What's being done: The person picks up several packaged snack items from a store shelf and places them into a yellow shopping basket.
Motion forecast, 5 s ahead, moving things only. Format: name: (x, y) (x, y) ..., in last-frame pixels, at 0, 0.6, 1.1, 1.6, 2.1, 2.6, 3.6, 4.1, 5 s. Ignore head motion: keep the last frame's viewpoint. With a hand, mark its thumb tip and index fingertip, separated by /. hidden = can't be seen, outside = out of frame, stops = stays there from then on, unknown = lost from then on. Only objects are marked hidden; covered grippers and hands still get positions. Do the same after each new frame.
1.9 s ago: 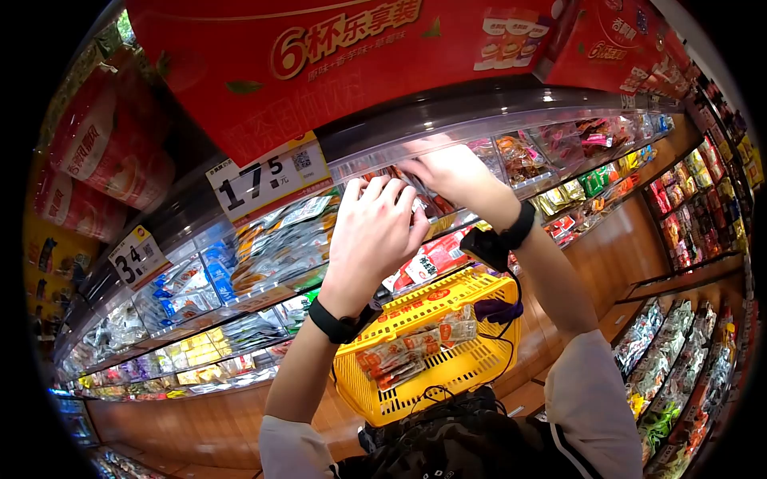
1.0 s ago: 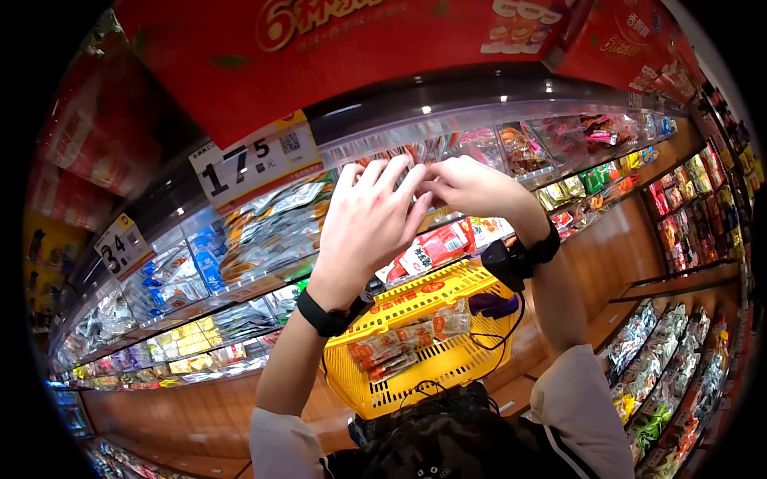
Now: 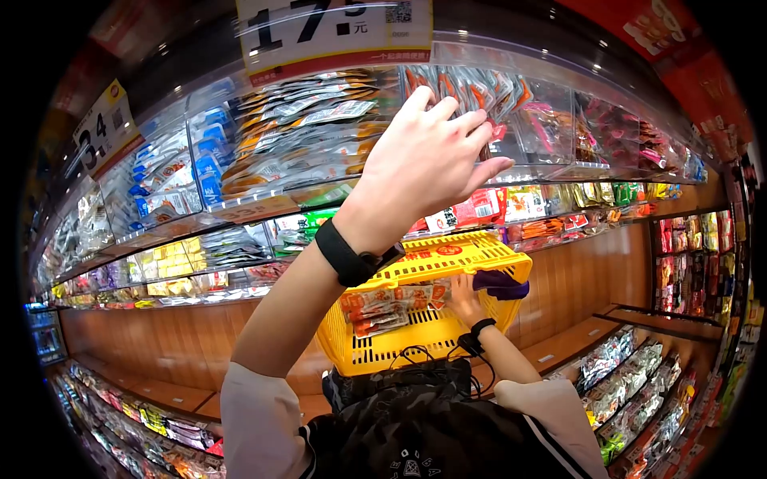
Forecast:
bunch of orange and clear snack packets: (445, 293) (449, 290) (448, 288) (453, 288) (532, 298) (555, 121) (506, 115) (502, 126) (517, 109)
left hand: (500, 160)/(478, 128) (501, 161)/(478, 132) (500, 161)/(476, 130) (501, 162)/(474, 130) (504, 158)/(487, 121) (506, 160)/(492, 121) (505, 163)/(508, 133) (503, 162)/(496, 138) (524, 164)/(508, 143)
right hand: (448, 296)/(451, 270) (439, 296)/(445, 279) (433, 286)/(442, 271) (455, 291)/(463, 277) (528, 301)/(535, 270) (553, 110)/(571, 87) (501, 99)/(498, 91) (497, 107)/(491, 82) (556, 123)/(544, 113)

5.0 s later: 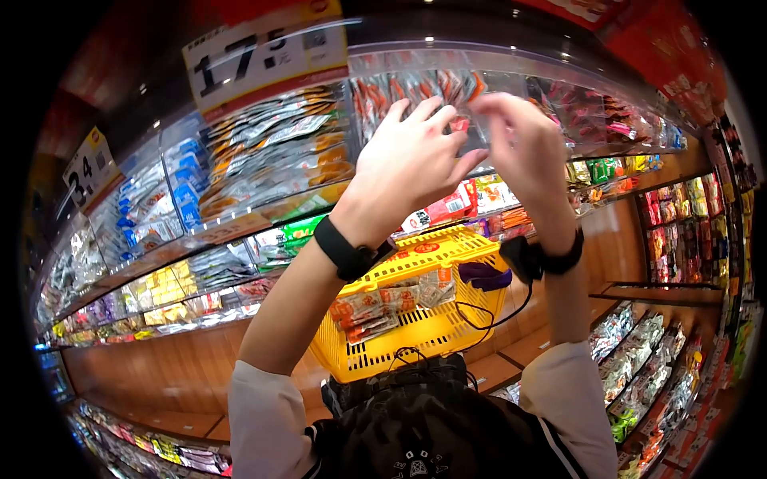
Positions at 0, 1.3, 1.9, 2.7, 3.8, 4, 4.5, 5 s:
right hand: (502, 109)/(490, 101) (436, 284)/(439, 266) (455, 283)/(449, 268) (444, 280)/(439, 272) (442, 281)/(445, 269) (442, 290)/(442, 275) (434, 306)/(432, 279) (440, 298)/(445, 279)

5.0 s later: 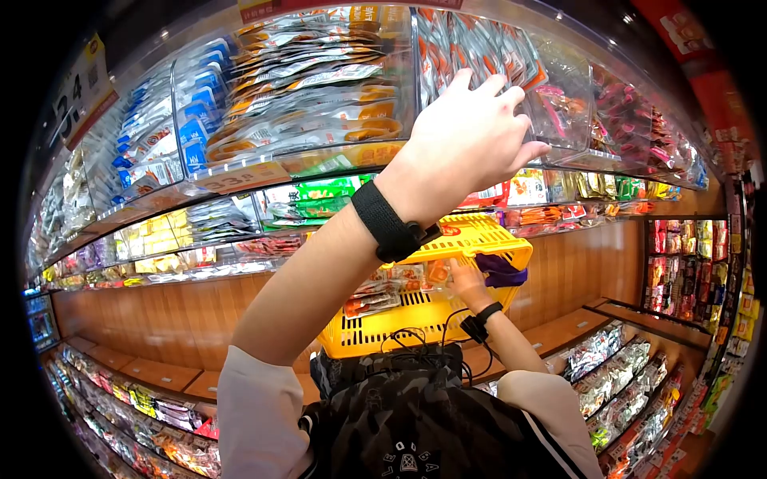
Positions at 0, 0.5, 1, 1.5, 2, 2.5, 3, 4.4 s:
bunch of orange and clear snack packets: (441, 275) (439, 280) (447, 280) (637, 188) (582, 109) (539, 93) (526, 91) (525, 78)
left hand: (535, 147)/(514, 119) (538, 146)/(512, 121) (536, 143)/(513, 115) (542, 139)/(517, 121) (538, 127)/(523, 119) (535, 127)/(519, 118) (535, 127)/(523, 110) (533, 143)/(533, 120)
right hand: (447, 284)/(455, 266) (429, 283)/(445, 269) (458, 298)/(473, 272) (619, 160)/(625, 120) (578, 53)/(582, 66) (530, 81)/(537, 70) (531, 74)/(522, 76) (430, 300)/(422, 289)

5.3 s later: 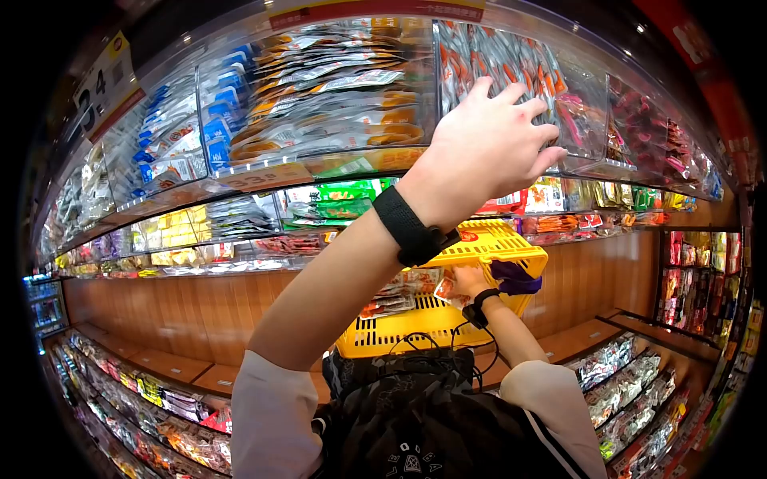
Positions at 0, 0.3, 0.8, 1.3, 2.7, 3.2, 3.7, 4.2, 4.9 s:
bunch of orange and clear snack packets: (451, 287) (455, 304) (429, 287) (445, 285) (419, 285) (424, 286) (422, 299) (411, 300) (588, 269)
right hand: (449, 295)/(455, 274) (458, 302)/(465, 288) (423, 284)/(420, 265) (444, 295)/(448, 280) (386, 300)/(377, 291) (384, 297)/(377, 279) (422, 303)/(419, 286) (407, 307)/(402, 289) (591, 259)/(603, 217)

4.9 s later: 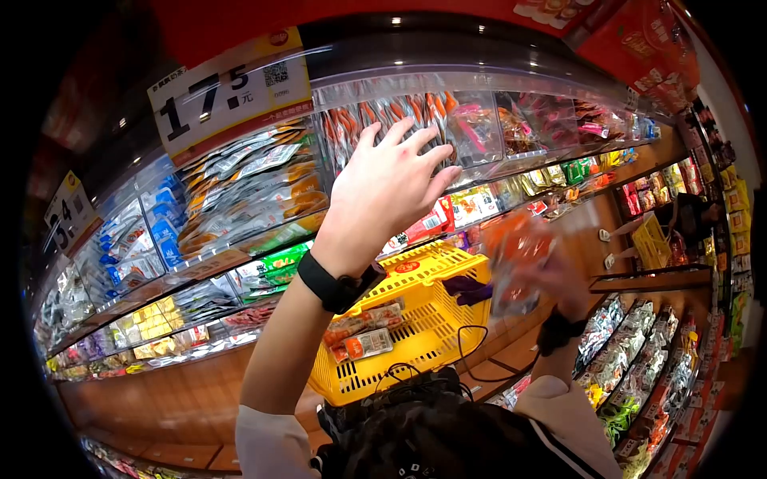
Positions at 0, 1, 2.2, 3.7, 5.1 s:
bunch of orange and clear snack packets: (518, 261) (452, 120) hidden hidden hidden
bunch of orange and clear snack packets: (363, 346) (363, 346) (363, 346) (377, 341) (437, 329)
left hand: (451, 170)/(443, 146) (447, 168)/(434, 149) (444, 177)/(436, 154) (450, 178)/(436, 158) (383, 313)/(401, 287)
right hand: (514, 252)/(515, 210) (438, 100)/(444, 87) (446, 185)/(436, 167) (385, 338)/(380, 331) (440, 300)/(442, 282)

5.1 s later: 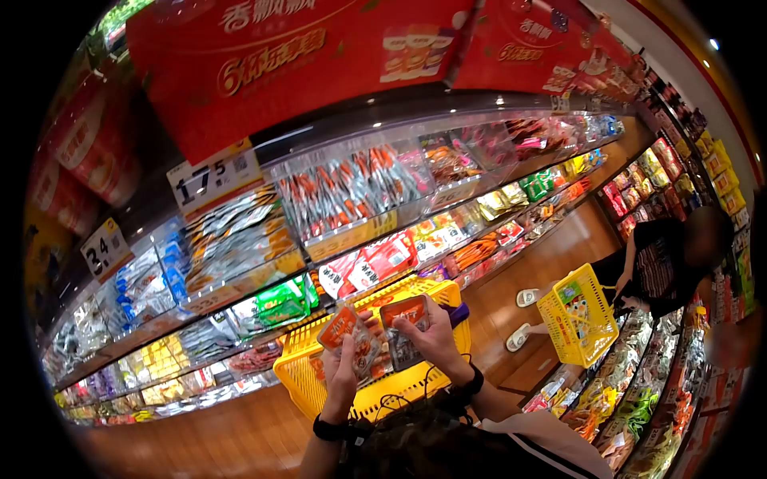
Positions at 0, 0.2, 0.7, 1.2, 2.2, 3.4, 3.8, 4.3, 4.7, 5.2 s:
bunch of orange and clear snack packets: (381, 334) (377, 331) (394, 319) (398, 158) (377, 174) (393, 170) (379, 176) (389, 173) hidden hidden
left hand: (346, 330)/(361, 310) (381, 339)/(386, 318) (377, 331)/(376, 316) (338, 355)/(344, 350) (304, 367)/(309, 363) (324, 365)/(329, 361) (320, 366)/(324, 363) (299, 369)/(304, 365) (311, 393)/(286, 378) (305, 391)/(290, 381)
right hand: (393, 316)/(397, 303) (382, 324)/(387, 306) (391, 307)/(398, 291) (394, 138)/(417, 147) (349, 178)/(378, 135) (388, 152)/(388, 151) (376, 170)/(380, 168) (351, 175)/(382, 153) (463, 289)/(473, 273) (445, 308)/(452, 300)

